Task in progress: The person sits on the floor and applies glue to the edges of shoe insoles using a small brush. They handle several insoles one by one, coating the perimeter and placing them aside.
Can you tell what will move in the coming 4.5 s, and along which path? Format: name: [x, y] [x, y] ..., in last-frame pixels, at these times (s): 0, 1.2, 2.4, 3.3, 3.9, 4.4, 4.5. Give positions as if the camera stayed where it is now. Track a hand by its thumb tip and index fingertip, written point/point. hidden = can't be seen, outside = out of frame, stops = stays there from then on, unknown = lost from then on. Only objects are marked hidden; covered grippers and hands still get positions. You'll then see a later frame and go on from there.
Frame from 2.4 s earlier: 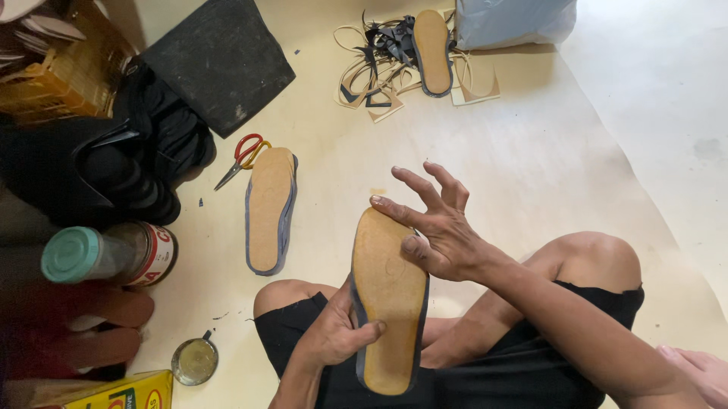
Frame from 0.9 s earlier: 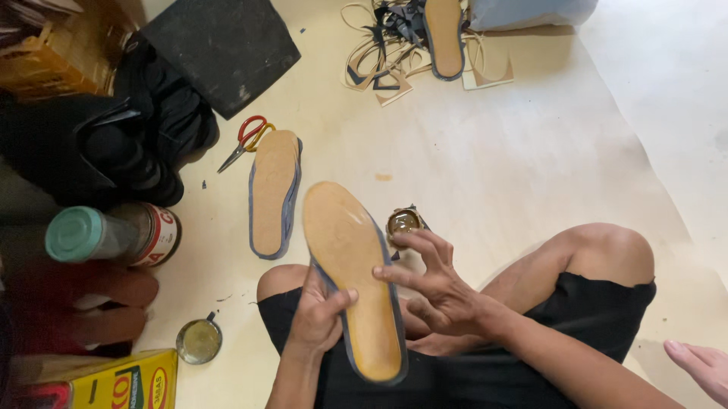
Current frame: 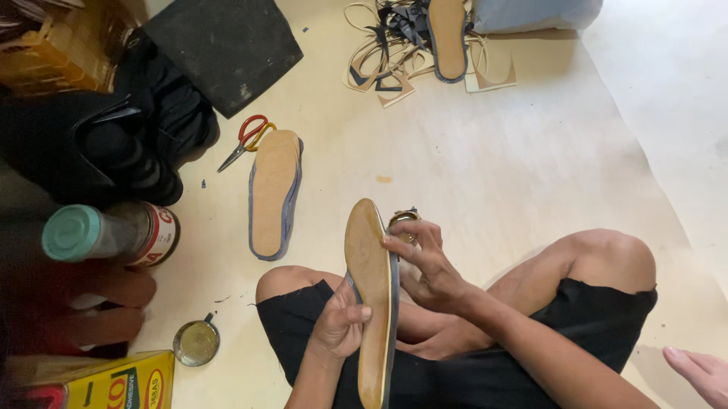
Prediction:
tan insole with grey edging: [373, 301] [417, 98] [406, 37] stops
tan insole with grey edging: [273, 193] [273, 193] [249, 205] [253, 270] [341, 260] [373, 254] [374, 256]
left hand: [369, 309]/[373, 263] [413, 137]/[408, 108] [254, 213]/[246, 214] [246, 291]/[246, 274] [336, 277]/[318, 253] [371, 277]/[354, 242] [373, 279]/[355, 242]
right hand: [394, 267]/[381, 248] [476, 195]/[490, 168] [449, 209]/[453, 182] [390, 236]/[396, 225] [416, 240]/[419, 227] [409, 230]/[380, 216] [405, 232]/[377, 214]

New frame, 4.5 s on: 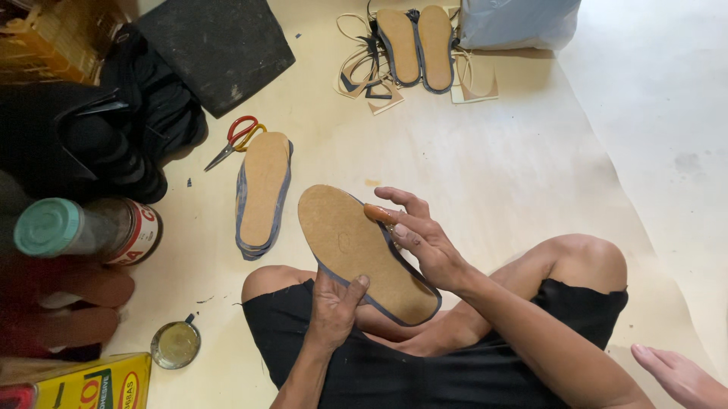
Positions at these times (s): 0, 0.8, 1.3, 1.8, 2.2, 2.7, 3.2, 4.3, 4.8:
tan insole with grey edging: [365, 254] [338, 244] [309, 227] [311, 231] [328, 234] [327, 233] [333, 244] [359, 288] [349, 278]
left hand: [364, 276]/[347, 240] [338, 264]/[315, 227] [345, 258]/[337, 235] [334, 244]/[327, 225] [338, 252]/[335, 228] [341, 253]/[338, 227] [338, 257]/[336, 236] [373, 342]/[381, 303] [357, 313]/[362, 270]
right hand: [399, 228]/[371, 211] [400, 270]/[378, 247] [391, 284]/[381, 250] [382, 306]/[369, 259] [388, 272]/[376, 243] [368, 273]/[353, 239] [383, 262]/[357, 274] [398, 221]/[372, 214] [393, 246]/[363, 268]

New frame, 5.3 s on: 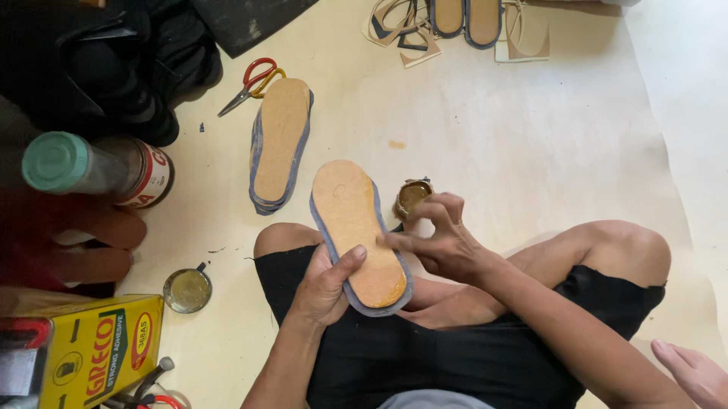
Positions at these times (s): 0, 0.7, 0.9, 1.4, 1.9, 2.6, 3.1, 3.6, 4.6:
tan insole with grey edging: [357, 236] [321, 213] [310, 215] [345, 227] [352, 267] [374, 254] [398, 255] [373, 249] [383, 257]
left hand: [365, 245]/[368, 227] [337, 215]/[335, 201] [337, 216]/[329, 200] [394, 257]/[392, 240] [359, 269]/[339, 220] [376, 254]/[344, 208] [402, 260]/[375, 212] [371, 242]/[332, 192] [381, 251]/[348, 194]
right hand: [403, 240]/[381, 244] [402, 242]/[384, 233] [401, 237]/[381, 230] [399, 207]/[433, 151] [415, 185]/[401, 179] [431, 196]/[438, 200] [429, 197]/[401, 181] [437, 273]/[414, 246] [433, 241]/[400, 213]

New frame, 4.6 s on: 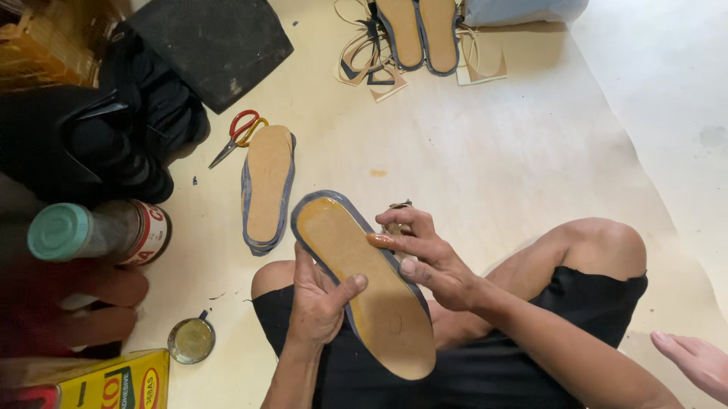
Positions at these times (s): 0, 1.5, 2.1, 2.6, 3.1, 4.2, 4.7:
tan insole with grey edging: [366, 282] [319, 243] [315, 259] [316, 250] [368, 279] [380, 308] [382, 302]
left hand: [364, 277]/[328, 227] [326, 250]/[300, 228] [330, 243]/[316, 238] [323, 256]/[308, 239] [369, 297]/[354, 249] [380, 347]/[381, 284] [379, 339]/[376, 271]
right hand: [407, 261]/[376, 239] [412, 283]/[382, 259] [385, 264]/[370, 245] [406, 253]/[385, 246] [376, 251]/[358, 239] [405, 221]/[357, 217] [400, 219]/[373, 211]

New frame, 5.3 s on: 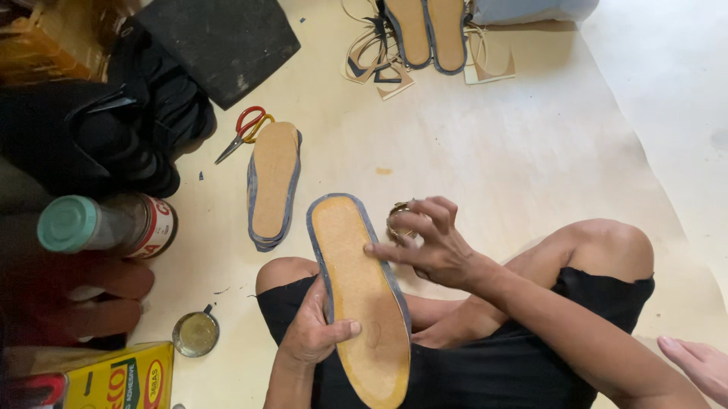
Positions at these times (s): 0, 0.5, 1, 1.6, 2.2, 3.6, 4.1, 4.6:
tan insole with grey edging: [359, 298] [356, 296] [361, 303] [345, 272] [328, 244] [377, 295] [334, 277] [303, 240]
left hand: [359, 325]/[355, 264] [352, 310]/[355, 256] [359, 320]/[368, 272] [348, 276]/[344, 238] [331, 247]/[318, 234] [375, 323]/[376, 274] [349, 297]/[353, 267] [331, 267]/[310, 247]
right hand: [393, 237]/[369, 245] [388, 285]/[375, 285] [385, 248]/[364, 234] [381, 275]/[360, 257] [388, 264]/[369, 263] [398, 227]/[378, 209] [404, 226]/[419, 169] [396, 240]/[399, 224]

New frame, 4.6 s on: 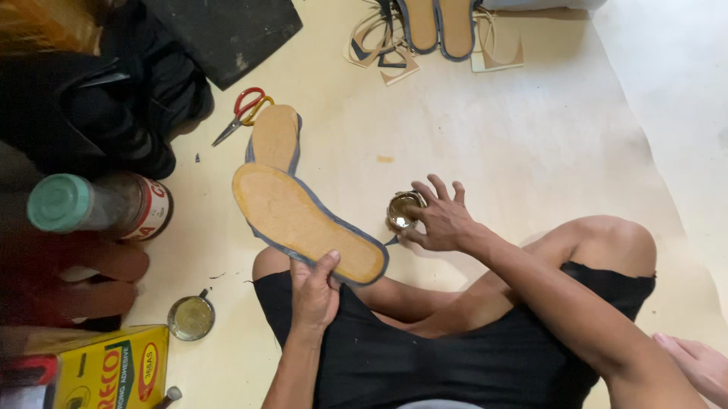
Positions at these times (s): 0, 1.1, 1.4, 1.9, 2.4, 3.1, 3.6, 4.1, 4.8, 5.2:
tan insole with grey edging: [307, 224] [377, 293] [379, 288] [363, 263] [355, 245] [335, 231] [304, 230] [348, 206] [373, 61] [374, 11]
left hand: [334, 253]/[314, 232] [359, 312]/[377, 277] [356, 313]/[374, 276] [356, 299]/[358, 261] [353, 276]/[350, 236] [335, 244]/[324, 220] [322, 232]/[302, 221] [358, 230]/[340, 203] [379, 82]/[371, 70] [366, 92]/[345, 82]
right hand: [400, 228]/[403, 212] [395, 235]/[389, 241] [413, 212]/[398, 216] [422, 209]/[405, 177] [400, 253]/[387, 230] [393, 268]/[370, 265] [397, 240]/[367, 239] [448, 203]/[449, 170] [449, 206]/[446, 192] [448, 209]/[444, 199]

